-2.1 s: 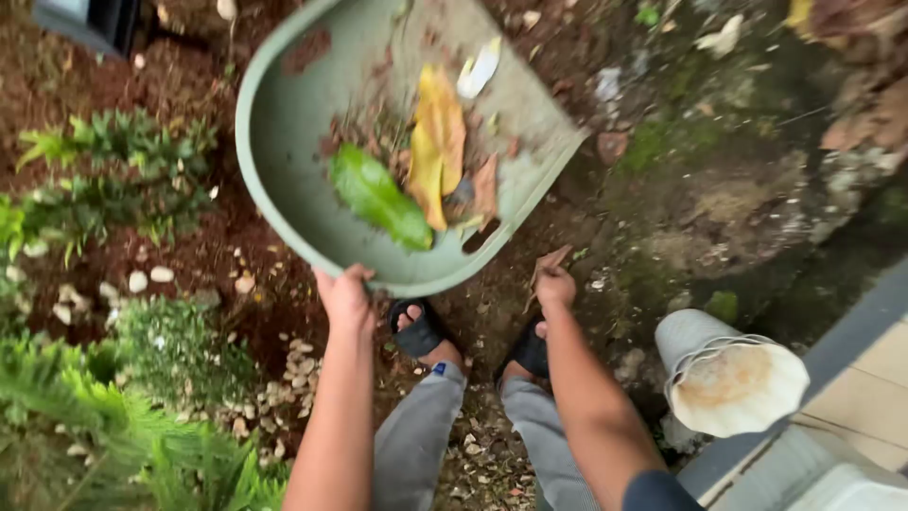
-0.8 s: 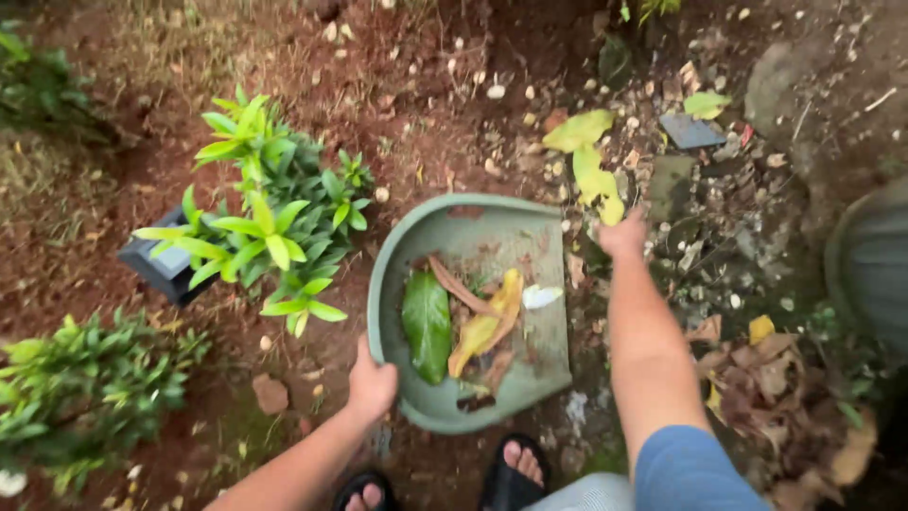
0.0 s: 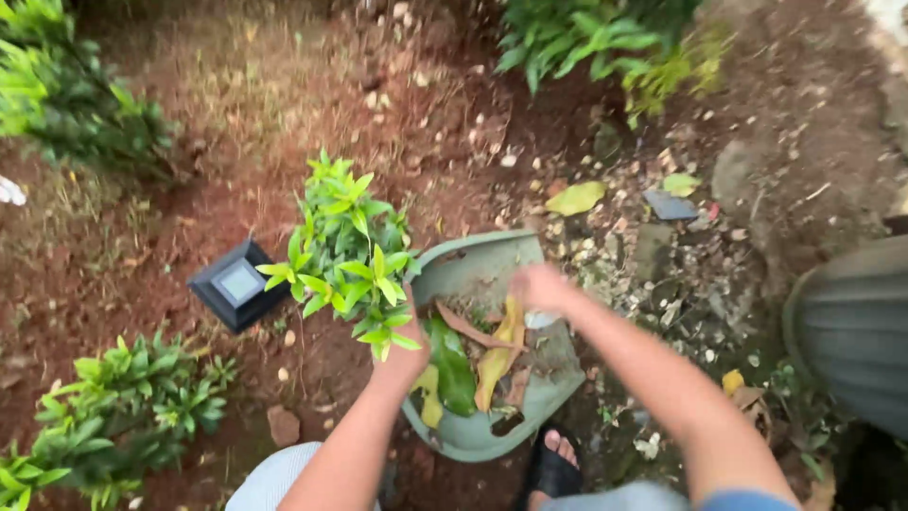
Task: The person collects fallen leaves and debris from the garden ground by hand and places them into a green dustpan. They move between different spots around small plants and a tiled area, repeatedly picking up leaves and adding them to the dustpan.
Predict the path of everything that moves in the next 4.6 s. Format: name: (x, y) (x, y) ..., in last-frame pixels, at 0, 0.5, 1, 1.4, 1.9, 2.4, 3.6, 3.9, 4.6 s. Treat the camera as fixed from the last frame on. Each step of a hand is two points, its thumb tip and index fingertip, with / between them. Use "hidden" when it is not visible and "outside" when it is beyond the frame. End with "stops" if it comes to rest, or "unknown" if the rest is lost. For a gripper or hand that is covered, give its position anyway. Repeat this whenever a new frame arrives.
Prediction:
green dustpan: (485, 348) (489, 342) (487, 338) (479, 354) (466, 373) (465, 377) (452, 357) (459, 340) (468, 388)
oval yellow-green leaf: (576, 199) (575, 196) (536, 194) (415, 356) stops
left hand: (414, 335)/(403, 282) (414, 369)/(408, 312) (412, 368)/(405, 317) (400, 381)/(383, 360) (388, 406)/(363, 373) (400, 412)/(363, 372) (408, 430)/(369, 382) (411, 420)/(372, 385) (390, 414)/(357, 379)
right hand: (513, 293)/(513, 290) (544, 215)/(564, 187) (550, 197)/(546, 194) (517, 205)/(508, 200) (445, 229)/(429, 228) (456, 233)/(437, 221) (459, 322)/(438, 317) (460, 267)/(451, 262) (461, 247)/(472, 232)

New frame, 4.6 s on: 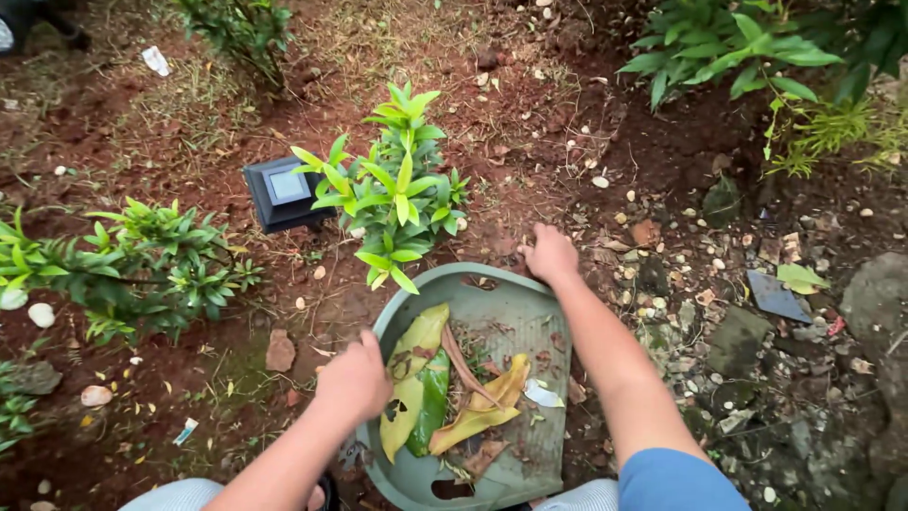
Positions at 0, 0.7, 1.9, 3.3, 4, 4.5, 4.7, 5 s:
green dustpan: (468, 386) (422, 396) (382, 405) (348, 411) (348, 417) (344, 418) (338, 419) (334, 418)
left hand: (379, 374)/(362, 328) (312, 373)/(289, 355) (278, 345)/(271, 342) (276, 332)/(273, 314) (302, 314)/(305, 314) (300, 319)/(303, 313) (293, 323)/(298, 315) (285, 326)/(292, 318)
right hand: (518, 246)/(534, 237) (491, 249)/(498, 234) (494, 273)/(495, 249) (424, 297)/(415, 289) (387, 225)/(392, 229) (365, 229)/(370, 192) (373, 222)/(373, 215) (378, 218)/(380, 211)

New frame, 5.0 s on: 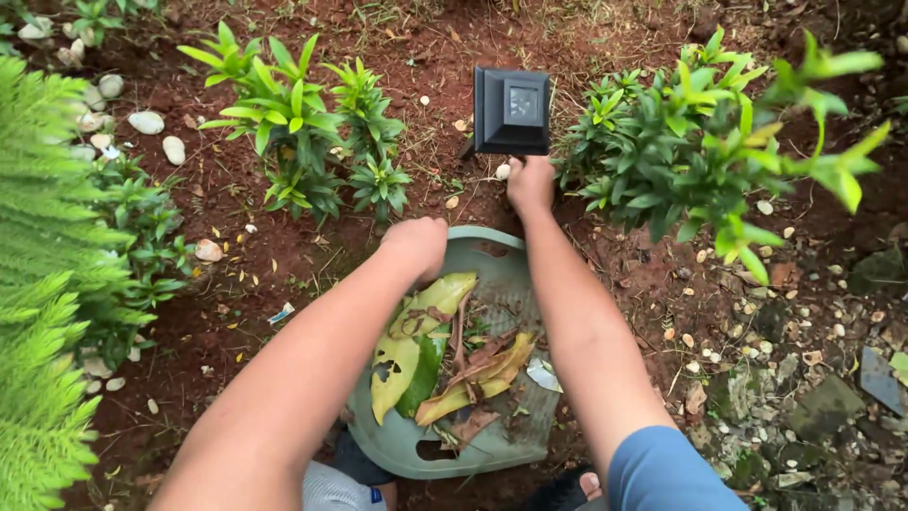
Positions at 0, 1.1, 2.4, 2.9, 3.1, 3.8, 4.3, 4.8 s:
green dustpan: (454, 355) (458, 352) (463, 347) (466, 350) (462, 355) (457, 339) (463, 315) (470, 304)
right hand: (517, 161)/(520, 154) (520, 152)/(514, 154) (530, 137)/(531, 145) (513, 204)/(512, 198) (513, 157)/(507, 151) (556, 114)/(553, 128) (549, 128)/(569, 113) (556, 132)/(559, 140)

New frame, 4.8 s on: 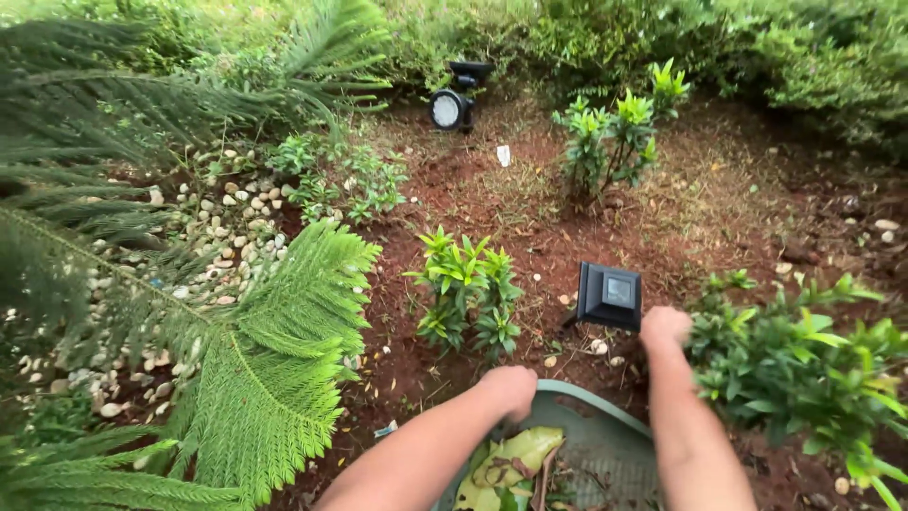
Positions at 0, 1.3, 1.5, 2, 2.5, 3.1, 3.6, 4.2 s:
green dustpan: (560, 457) (547, 504) (542, 499) outside outside outside outside (507, 464)
left hand: (524, 403)/(521, 387) (522, 381)/(515, 371) (518, 379)/(509, 375) (529, 398)/(527, 386) (539, 396)/(535, 382) (542, 397)/(535, 382) (541, 392)/(534, 382) (494, 362)/(497, 348)
right hand: (655, 317)/(660, 325) (588, 419)/(582, 408) outside/(604, 509) (663, 401)/(678, 403) (692, 391)/(689, 387) (705, 411)/(712, 400) (759, 482)/(778, 483) outside/(676, 510)

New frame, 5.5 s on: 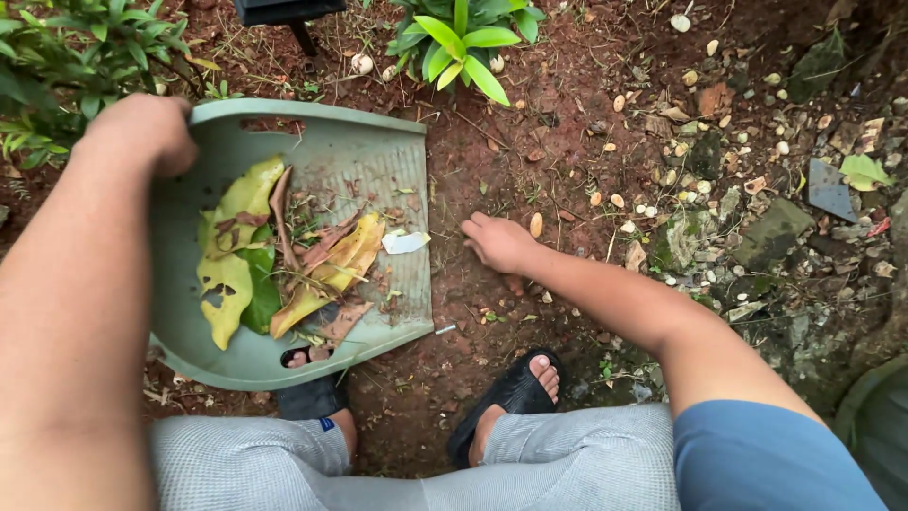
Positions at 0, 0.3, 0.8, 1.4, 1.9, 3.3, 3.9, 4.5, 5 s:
green dustpan: (294, 244) (292, 246) (314, 242) (364, 249) stops
small bunch of grass and thin twigs: (465, 238) (457, 240) (377, 317) hidden hidden hidden hidden hidden hidden
left hand: (174, 151)/(193, 125) (173, 151)/(195, 116) (220, 148)/(226, 132) (281, 148)/(277, 133) (433, 192)/(455, 164) (389, 294)/(390, 287) (429, 242)/(426, 239) (370, 190)/(367, 180) (326, 139)/(311, 139)
right hand: (466, 242)/(472, 239) (489, 265)/(471, 265) (402, 310)/(394, 320) (541, 212)/(537, 203) (470, 313)/(423, 309) (555, 245)/(527, 231) (503, 327)/(492, 330) (604, 223)/(634, 203) (656, 214)/(652, 229)

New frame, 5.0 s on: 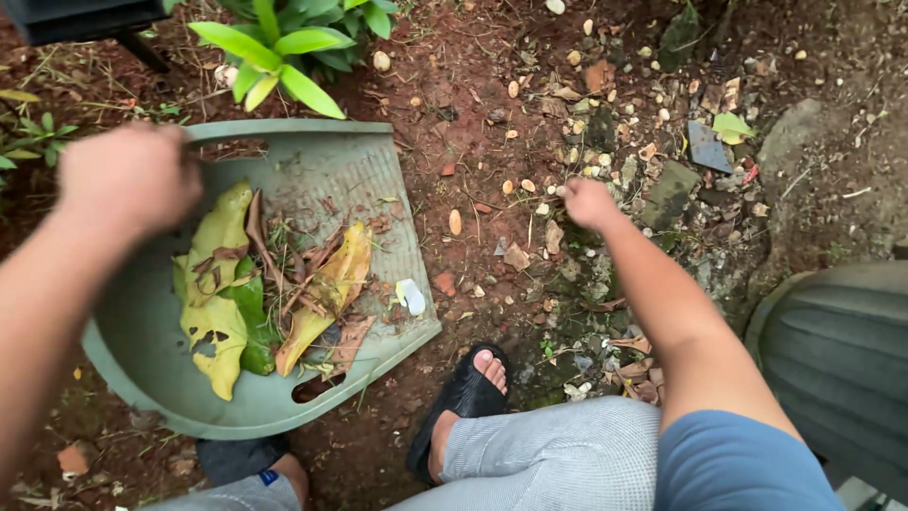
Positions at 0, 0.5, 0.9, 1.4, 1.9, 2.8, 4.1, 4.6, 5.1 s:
green dustpan: (267, 277) (248, 273) (307, 271) (394, 239) (410, 245) (406, 250) (431, 235) (437, 226) (414, 251)
left hand: (190, 162)/(174, 164) (165, 166)/(123, 169) (257, 158)/(221, 159) (342, 132)/(318, 132) (381, 136)/(362, 113) (362, 134)/(365, 106) (363, 142)/(359, 118) (385, 141)/(379, 135) (451, 289)/(444, 278)
right hand: (564, 190)/(564, 204) (560, 228)/(549, 223) (477, 210)/(453, 196) (629, 178)/(660, 197) (493, 234)/(470, 213) (607, 124)/(629, 105) outside (503, 90)/(493, 90) (536, 221)/(506, 214)

